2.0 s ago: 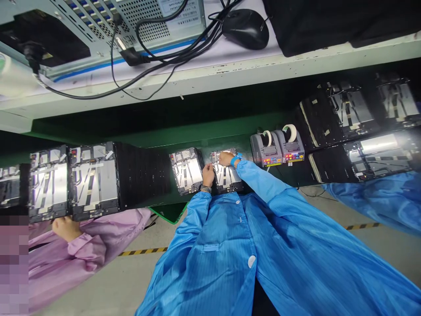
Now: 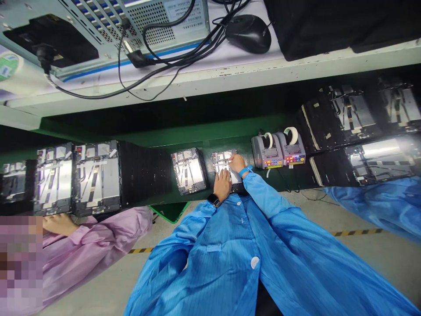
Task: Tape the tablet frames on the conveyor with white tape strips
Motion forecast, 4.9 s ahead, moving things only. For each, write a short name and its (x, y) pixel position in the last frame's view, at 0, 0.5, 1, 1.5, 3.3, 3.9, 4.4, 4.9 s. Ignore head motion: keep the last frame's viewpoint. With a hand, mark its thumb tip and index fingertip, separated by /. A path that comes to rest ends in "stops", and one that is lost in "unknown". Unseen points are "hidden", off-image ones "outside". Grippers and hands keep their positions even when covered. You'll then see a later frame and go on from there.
white tape strip: (268, 174) (268, 174) (268, 174) (268, 174) (261, 176) (220, 165) (221, 165) (223, 165)
left hand: (231, 181)/(230, 170) (230, 181)/(230, 171) (230, 182)/(231, 171) (225, 178)/(221, 166) (224, 173)/(219, 168) (217, 166)/(220, 166) (218, 166)/(218, 166) (220, 166)/(218, 163)
right hand: (231, 163)/(230, 160) (231, 162)/(229, 159) (225, 162)/(229, 156) (239, 167)/(243, 163) (260, 175)/(259, 177) (223, 166)/(224, 166) (219, 165)/(224, 166) (227, 165)/(227, 165)

